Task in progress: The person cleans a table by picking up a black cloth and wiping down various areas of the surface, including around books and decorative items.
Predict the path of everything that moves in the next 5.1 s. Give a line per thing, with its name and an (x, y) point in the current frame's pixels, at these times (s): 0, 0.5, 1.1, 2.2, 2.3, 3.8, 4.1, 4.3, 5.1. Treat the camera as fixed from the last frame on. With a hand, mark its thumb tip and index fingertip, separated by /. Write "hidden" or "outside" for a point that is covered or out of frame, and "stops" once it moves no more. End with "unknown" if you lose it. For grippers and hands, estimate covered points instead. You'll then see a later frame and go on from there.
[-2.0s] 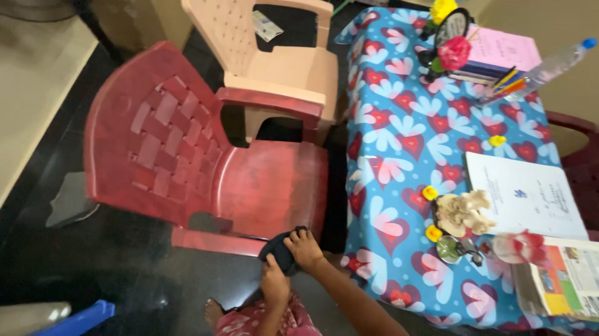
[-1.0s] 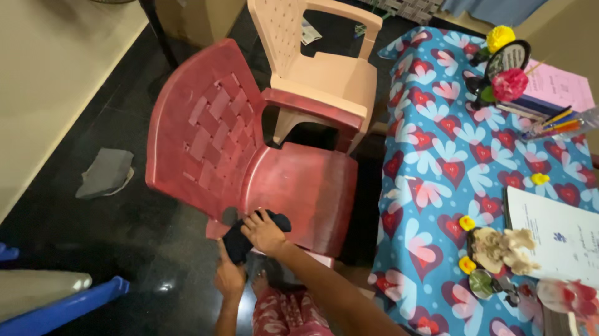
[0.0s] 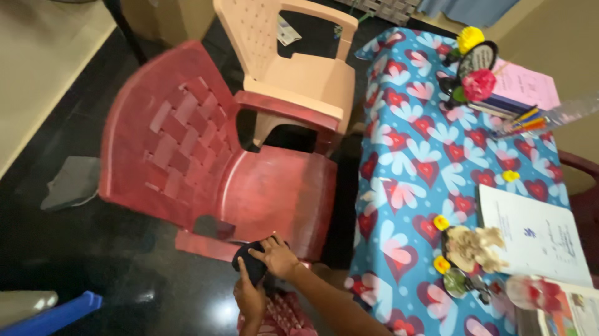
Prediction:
black cloth: (251, 261) (309, 237) (412, 173) (405, 184) stops
cream figurine: (475, 249) (475, 249) (475, 249) (475, 249) (475, 249) (482, 234) (490, 172) (481, 147) (473, 131)
left hand: (262, 280)/(238, 258) (318, 255)/(297, 230) (408, 211)/(397, 181) (421, 270)/(419, 262) (419, 270)/(418, 261) (465, 249)/(460, 231) (473, 185)/(471, 174) (466, 158)/(465, 148) (461, 141)/(457, 131)
right hand: (265, 261)/(251, 251) (333, 237)/(326, 224) (429, 193)/(434, 176) (426, 276)/(437, 263) (428, 274)/(441, 262) (479, 257)/(469, 238) (484, 192)/(478, 177) (474, 161)/(468, 151) (468, 147)/(469, 130)

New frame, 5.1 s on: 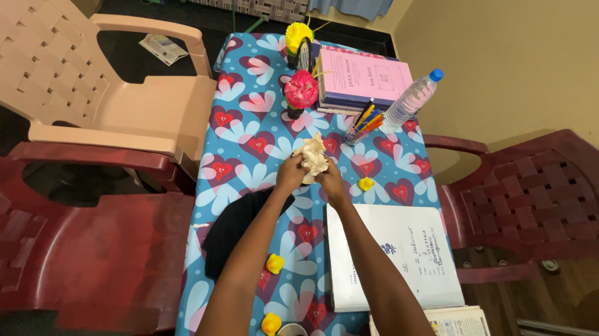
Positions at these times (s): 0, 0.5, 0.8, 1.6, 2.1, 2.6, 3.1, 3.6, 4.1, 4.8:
small yellow toy duck: (274, 264) (274, 264) (282, 255) (302, 192) stops
small yellow toy duck: (271, 324) (271, 324) (271, 324) (271, 324) (271, 324) (271, 324) (275, 307) (272, 207) (276, 144) (305, 138)
left hand: (309, 169)/(306, 157) (271, 249)/(273, 239) (280, 260)/(278, 245) (299, 191)/(294, 181) (289, 238)/(286, 221) (271, 331)/(265, 308) (277, 316)/(270, 298) (275, 213)/(268, 199) (279, 148)/(271, 140) (302, 140)/(300, 133)
right hand: (315, 175)/(315, 155) (297, 258)/(295, 252) (289, 260)/(292, 250) (306, 200)/(307, 192) (327, 236)/(328, 226) (311, 317)/(307, 309) (288, 309)/(283, 304) (281, 229)/(279, 202) (287, 147)/(275, 126) (335, 119)/(315, 129)

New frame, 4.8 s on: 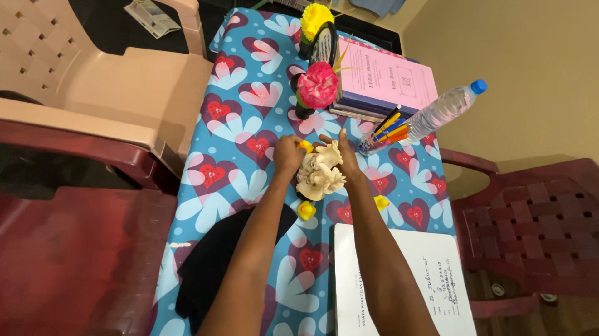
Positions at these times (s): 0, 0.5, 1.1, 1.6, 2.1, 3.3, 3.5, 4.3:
cream figurine: (321, 172) (321, 172) (311, 176) (305, 202) (300, 233) (298, 242) stops
small yellow toy duck: (306, 210) (306, 210) (306, 210) (306, 210) (306, 210) (298, 268) (289, 273) (285, 281)
left hand: (302, 149)/(300, 140) (299, 151)/(297, 138) (297, 173)/(291, 163) (290, 197)/(283, 187) (284, 224)/(278, 212) (278, 261)/(275, 247) (280, 275)/(277, 262) (272, 270)/(269, 255)
right hand: (345, 131)/(319, 138) (346, 143)/(322, 144) (314, 183)/(309, 179) (310, 207)/(300, 205) (303, 234)/(294, 225) (307, 259)/(306, 250) (296, 277)/(298, 264) (308, 266)/(306, 260)

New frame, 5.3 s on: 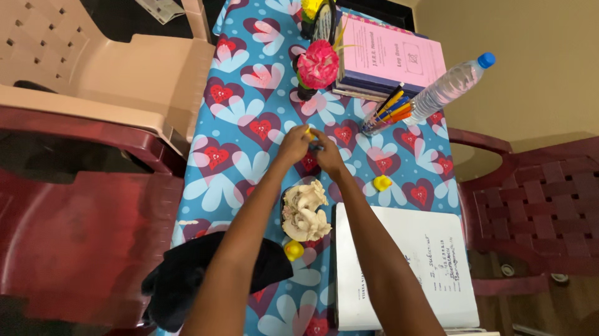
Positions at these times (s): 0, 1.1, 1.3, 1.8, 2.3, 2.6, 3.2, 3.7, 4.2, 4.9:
cream figurine: (305, 212) (304, 206) (305, 210) (302, 224) stops
small yellow toy duck: (309, 133) (288, 187) stops
red lotus lamp with metal base: outside outside outside outside outside (311, 330) (316, 302) (330, 325) stops
left hand: (308, 135)/(307, 124) (277, 193)/(280, 186) (280, 198)/(284, 194) outside/(261, 310) outside/(283, 331) (290, 307)/(293, 283) (294, 283)/(295, 258) outside/(333, 333) outside outside
right hand: (312, 153)/(310, 130) (314, 208)/(311, 194) (318, 207)/(313, 194) outside/(348, 313) outside (296, 308)/(307, 291) (301, 284)/(313, 270) outside outside outside

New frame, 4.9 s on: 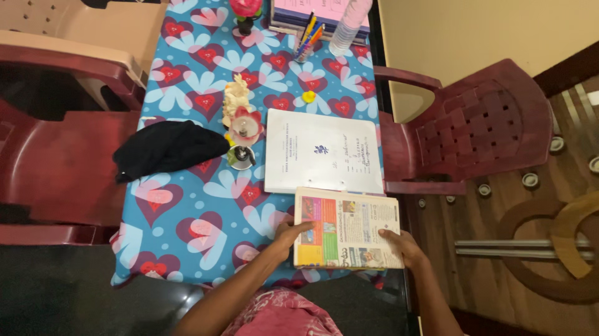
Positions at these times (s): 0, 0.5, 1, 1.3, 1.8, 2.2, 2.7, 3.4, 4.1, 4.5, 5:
stack of folded newspapers: (347, 230) (328, 239) (275, 244) (229, 232) (224, 232) (222, 232) (215, 233) (210, 225) stops
white printed folder: (323, 152) (323, 152) (323, 152) (323, 152) (323, 152) (323, 152) (323, 152) (323, 152) (331, 157) (335, 161) (333, 165)
left hand: (313, 225)/(309, 226) (290, 234)/(293, 236) (235, 237)/(241, 239) (188, 224)/(198, 228) (188, 222)/(196, 228) (195, 226)/(197, 228) (187, 228)/(191, 226) (224, 204)/(213, 185) (290, 176)/(273, 179) (295, 184)/(286, 187) (294, 184)/(279, 183)
right hand: (382, 233)/(379, 234) (367, 239)/(364, 240) (322, 246)/(324, 244) (287, 236)/(287, 234) (282, 233)/(283, 230) (281, 232)/(278, 229) (274, 235)/(273, 231) (323, 208)/(319, 207) (370, 187)/(387, 190) (377, 172)/(402, 161) (385, 181)/(387, 175)

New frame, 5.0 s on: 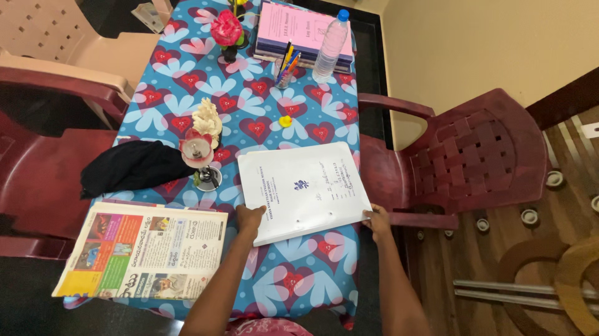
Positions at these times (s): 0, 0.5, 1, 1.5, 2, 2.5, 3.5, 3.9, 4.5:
white printed folder: (303, 189) (304, 221) (300, 243) (298, 244) (290, 240) stops
left hand: (265, 208)/(251, 206) (258, 237)/(239, 228) (251, 253)/(225, 246) (251, 260)/(223, 243) (280, 210)/(277, 190) (282, 208)/(281, 193) (294, 226)/(289, 206) (281, 224)/(264, 204) (298, 236)/(296, 216)
right hand: (363, 208)/(366, 201) (364, 253)/(369, 241) (359, 288)/(365, 274) (357, 288)/(363, 279) (308, 218)/(304, 196) (301, 200)/(290, 194) (297, 222)/(305, 204) (322, 230)/(339, 215) (300, 234)/(311, 217)

